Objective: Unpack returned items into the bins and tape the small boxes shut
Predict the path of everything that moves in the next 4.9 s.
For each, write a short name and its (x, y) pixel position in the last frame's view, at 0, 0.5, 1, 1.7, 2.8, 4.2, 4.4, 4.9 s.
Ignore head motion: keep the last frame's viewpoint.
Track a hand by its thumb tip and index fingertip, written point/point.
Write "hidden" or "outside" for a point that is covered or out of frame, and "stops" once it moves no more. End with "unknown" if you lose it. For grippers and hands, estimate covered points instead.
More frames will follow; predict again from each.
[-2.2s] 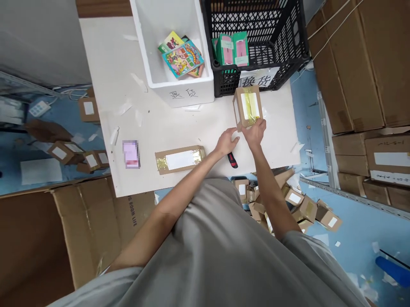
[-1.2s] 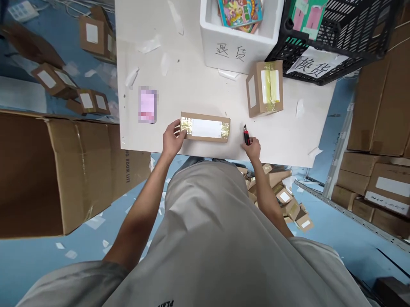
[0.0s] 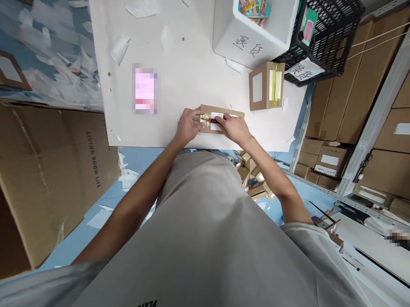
red and black utility knife: (217, 121) (219, 119) (256, 125) (270, 128) (263, 119) (210, 127) (209, 129) (202, 128)
left hand: (202, 124)/(203, 114) (202, 123)/(201, 113) (200, 123)/(200, 113) (205, 124)/(205, 114) (198, 123)/(193, 117) (208, 112)/(206, 107) (209, 135)/(207, 108) (214, 139)/(207, 112)
right hand: (218, 123)/(217, 120) (220, 122)/(216, 119) (253, 127)/(245, 127) (262, 133)/(254, 133) (248, 121)/(242, 115) (211, 134)/(214, 126) (210, 134)/(214, 126) (204, 134)/(213, 129)

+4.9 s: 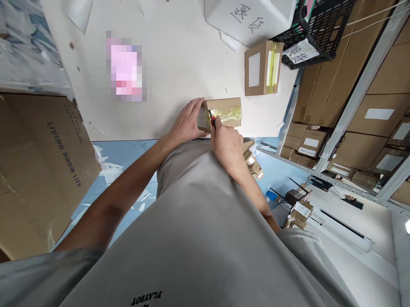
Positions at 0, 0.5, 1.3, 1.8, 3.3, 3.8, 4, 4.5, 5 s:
long narrow cardboard box with yellow tape: (221, 113) (221, 113) (223, 114) (223, 115) (226, 116) (227, 118) (227, 120) (227, 118) (229, 115)
red and black utility knife: (213, 121) (212, 121) (213, 122) (215, 135) (239, 124) (238, 130) (238, 133) (239, 129) (238, 127)
left hand: (215, 130)/(206, 99) (214, 127)/(206, 99) (216, 128)/(207, 102) (217, 135)/(206, 104) (237, 120)/(231, 103) (234, 121)/(230, 106) (232, 124)/(231, 110) (232, 121)/(230, 107) (233, 116)/(230, 104)
right hand: (208, 125)/(214, 119) (208, 124)/(213, 116) (214, 131)/(218, 119) (222, 145)/(220, 135) (243, 129)/(238, 119) (242, 138)/(237, 128) stops

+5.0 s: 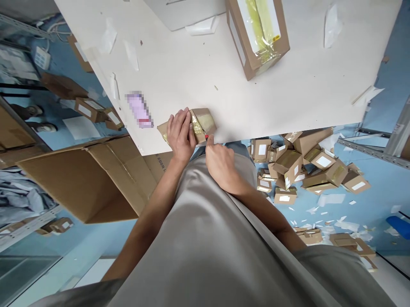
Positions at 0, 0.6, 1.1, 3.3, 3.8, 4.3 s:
long narrow cardboard box with yellow tape: (188, 126) (182, 130) (166, 138) (194, 124) (193, 124) (203, 126)
red and black utility knife: (207, 137) (225, 132) (209, 126) (180, 130) (209, 128) (239, 125)
left hand: (191, 127)/(193, 111) (179, 133)/(180, 116) (153, 150)/(143, 133) (174, 133)/(174, 120) (173, 132)/(174, 121) (181, 132)/(179, 121)
right hand: (213, 150)/(212, 137) (220, 135)/(221, 133) (207, 123)/(212, 130) (182, 130)/(187, 130) unknown

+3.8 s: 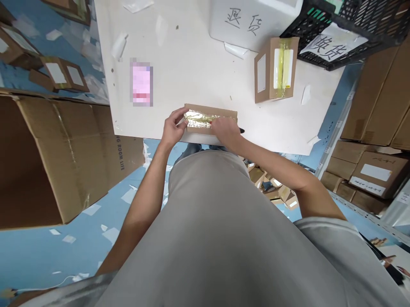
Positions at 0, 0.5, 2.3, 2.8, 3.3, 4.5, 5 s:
long narrow cardboard box with yellow tape: (210, 119) (217, 124) (215, 126) (208, 126) (213, 123) (204, 120) (200, 119)
red and black utility knife: (225, 127) (249, 133) (250, 134) (245, 136) hidden (197, 130) (219, 126)
left hand: (191, 120)/(189, 110) (198, 122)/(194, 112) (209, 118)/(197, 114) (195, 117)/(187, 113) (195, 120)/(190, 118) (184, 108)/(189, 107) (207, 141)/(204, 100)

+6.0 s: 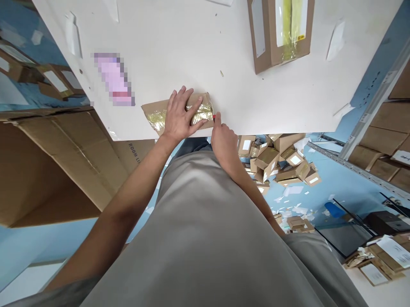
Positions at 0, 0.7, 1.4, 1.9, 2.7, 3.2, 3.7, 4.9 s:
long narrow cardboard box with yellow tape: (179, 115) (180, 115) (184, 116) (201, 120) (228, 111) (214, 109) (209, 110) (211, 110)
red and black utility knife: (215, 120) (214, 122) (242, 124) (248, 111) (256, 114) (211, 130) (194, 126) (194, 135)
left hand: (208, 124)/(205, 98) (209, 123)/(205, 99) (225, 127)/(211, 85) (206, 144)/(197, 105) (218, 137)/(195, 88) (188, 111)/(187, 100) (183, 105)/(186, 102) (189, 103)/(192, 102)
right hand: (211, 127)/(216, 109) (211, 131)/(217, 117) (240, 127)/(243, 120) (246, 110)/(240, 105) (253, 117)/(248, 108) (209, 134)/(210, 120) (186, 132)/(197, 116) (192, 142)/(198, 132)

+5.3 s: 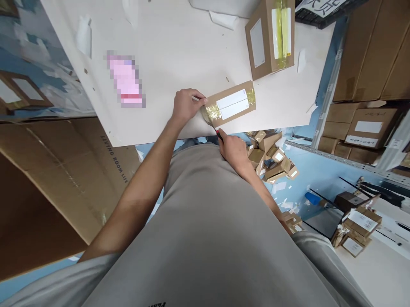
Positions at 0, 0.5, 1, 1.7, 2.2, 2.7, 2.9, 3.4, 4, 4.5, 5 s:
long narrow cardboard box with yellow tape: (230, 105) (228, 103) (229, 102) (228, 103) (232, 105) (233, 107) (230, 105) (230, 105) (222, 99) (221, 95) (226, 96)
red and black utility knife: (218, 135) (214, 118) (213, 119) (209, 117) (220, 124) (230, 131) (263, 115) (273, 106) (278, 108) stops
left hand: (210, 97)/(205, 99) (206, 98)/(205, 98) (206, 98)/(205, 97) (205, 99)/(204, 99) (206, 103)/(207, 104) (208, 105)/(208, 105) (205, 104)/(203, 103) (226, 124)/(225, 109) (205, 113)/(211, 114) (221, 120)/(213, 115) (214, 104)/(208, 105)
right hand: (221, 138)/(220, 130) (213, 123)/(215, 113) (211, 123)/(214, 113) (215, 123)/(214, 119) unknown

